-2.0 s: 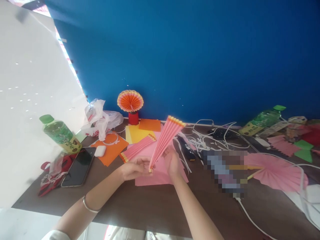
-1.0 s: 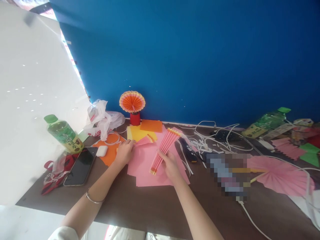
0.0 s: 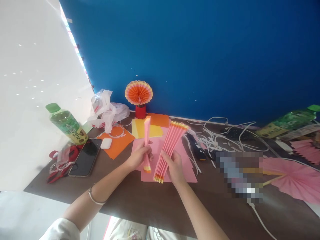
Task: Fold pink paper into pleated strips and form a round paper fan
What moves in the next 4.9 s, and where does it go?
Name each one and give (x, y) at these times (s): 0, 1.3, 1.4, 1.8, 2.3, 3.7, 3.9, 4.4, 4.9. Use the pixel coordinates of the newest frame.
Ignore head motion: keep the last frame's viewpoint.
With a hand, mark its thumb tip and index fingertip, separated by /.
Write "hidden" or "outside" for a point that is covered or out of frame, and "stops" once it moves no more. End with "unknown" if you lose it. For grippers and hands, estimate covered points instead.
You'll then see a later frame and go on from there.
pleated pink paper strip with yellow-orange ends: (169, 149) (168, 146) (168, 146) (166, 145) (165, 146) (164, 144) (164, 144) (165, 148) (165, 145)
pleated pink paper strip with yellow-orange ends: (147, 144) (154, 142) (154, 142) (153, 143) (152, 143) (155, 141) (156, 141) (156, 144) (156, 144)
left hand: (152, 144)/(151, 143) (156, 149)/(155, 149) (156, 149)/(155, 148) (156, 148)/(156, 148) (156, 148)/(160, 144) (156, 150)/(162, 146) (156, 150)/(162, 146) (156, 150)/(162, 145) (163, 167)/(163, 148)
right hand: (162, 150)/(162, 152) (159, 151)/(160, 148) (158, 151)/(160, 148) (157, 151)/(158, 151) (156, 152)/(157, 151) (156, 151)/(157, 149) (157, 150)/(157, 148) (169, 150)/(161, 143) (163, 150)/(163, 147)

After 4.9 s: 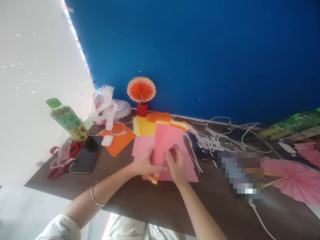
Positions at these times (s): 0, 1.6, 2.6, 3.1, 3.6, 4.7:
pleated pink paper strip with yellow-orange ends: (168, 144) (169, 157) (167, 155) (172, 157) (177, 153) (176, 146)
pleated pink paper strip with yellow-orange ends: (159, 143) (169, 151) (166, 154) (171, 151) (176, 150) (175, 144)
left hand: (165, 166)/(166, 147) (155, 164)/(156, 164) (157, 163)/(163, 170) (152, 158)/(158, 172) (151, 151)/(155, 164) (158, 157)/(156, 155)
right hand: (166, 149)/(165, 146) (166, 162)/(167, 141) (182, 141)/(181, 142) (169, 164)/(165, 147) (173, 151)/(173, 149) (185, 142)/(186, 141)

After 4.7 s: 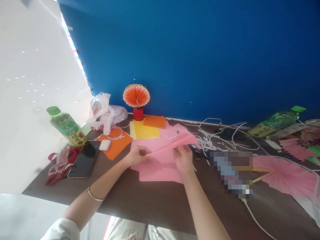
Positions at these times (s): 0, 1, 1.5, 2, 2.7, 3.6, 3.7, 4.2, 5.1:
pleated pink paper strip with yellow-orange ends: (170, 147) (166, 149) (169, 141) (151, 143) (164, 149) (162, 149) (162, 149) (156, 158) (162, 152)
pleated pink paper strip with yellow-orange ends: (169, 145) (165, 148) (168, 138) (145, 143) (151, 147) (156, 148) (157, 147) (154, 156) (160, 151)
left hand: (153, 159)/(151, 156) (149, 154)/(147, 154) (141, 139)/(136, 135) unknown
right hand: (178, 142)/(179, 142) (189, 141)/(189, 141) (179, 148)/(185, 147) (154, 159)/(156, 148) (167, 146)/(168, 143) (162, 147)/(157, 145) unknown

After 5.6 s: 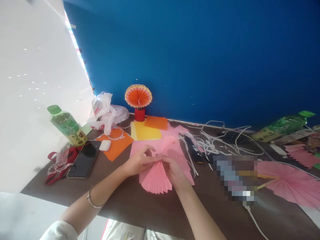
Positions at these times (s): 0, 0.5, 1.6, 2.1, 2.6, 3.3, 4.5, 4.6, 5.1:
pleated pink paper strip with yellow-orange ends: (161, 161) (152, 151) (154, 157) (158, 161) (162, 152) (165, 148) stops
pleated pink paper strip with yellow-orange ends: (157, 160) (144, 150) (153, 152) (152, 148) (150, 143) (151, 144) (154, 146) stops
left hand: (153, 162)/(162, 159) (146, 151)/(149, 155) (151, 151)/(152, 152) (152, 153)/(153, 151) (152, 151)/(153, 146) (155, 155)/(155, 153) (155, 157)/(155, 156) stops
right hand: (158, 156)/(158, 156) (155, 157)/(154, 150) (155, 167)/(149, 158) unknown

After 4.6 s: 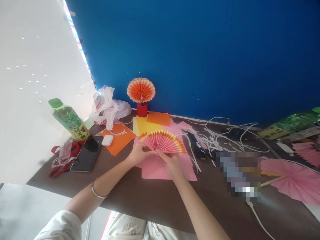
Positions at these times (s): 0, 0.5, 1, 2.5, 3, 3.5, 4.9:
pleated pink paper strip with yellow-orange ends: (166, 143) (167, 143) (165, 145) (164, 149) (168, 158) (172, 151) (173, 155)
pleated pink paper strip with yellow-orange ends: (157, 142) (157, 143) (157, 144) (157, 147) (162, 154) (169, 146) (169, 149)
left hand: (158, 154)/(158, 152) (158, 155)/(158, 152) (158, 157)/(159, 154) (155, 164)/(157, 160) (154, 173)/(157, 172) (157, 150)/(160, 157) (157, 156)/(155, 162)
right hand: (158, 150)/(158, 148) (158, 151)/(159, 146) (155, 151)/(157, 144) (155, 159)/(156, 150) (155, 167)/(152, 150) (160, 153)/(160, 146) unknown

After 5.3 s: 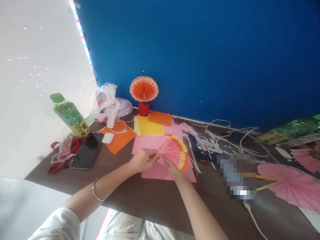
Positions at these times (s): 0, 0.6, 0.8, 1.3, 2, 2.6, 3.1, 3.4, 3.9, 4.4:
pleated pink paper strip with yellow-orange ends: (173, 153) (170, 144) (170, 142) (160, 132) (157, 133) (165, 157) (163, 151) stops
pleated pink paper strip with yellow-orange ends: (170, 147) (164, 139) (162, 138) (152, 129) (146, 126) (163, 146) (163, 141) (165, 142) stops
left hand: (160, 156)/(160, 160) (160, 153)/(160, 153) (159, 151)/(160, 151) (151, 141)/(152, 143) (146, 136)/(147, 138) (155, 153)/(154, 154) (158, 156)/(156, 142) (155, 150)/(156, 145) (152, 148)/(156, 144) (148, 148)/(153, 141)

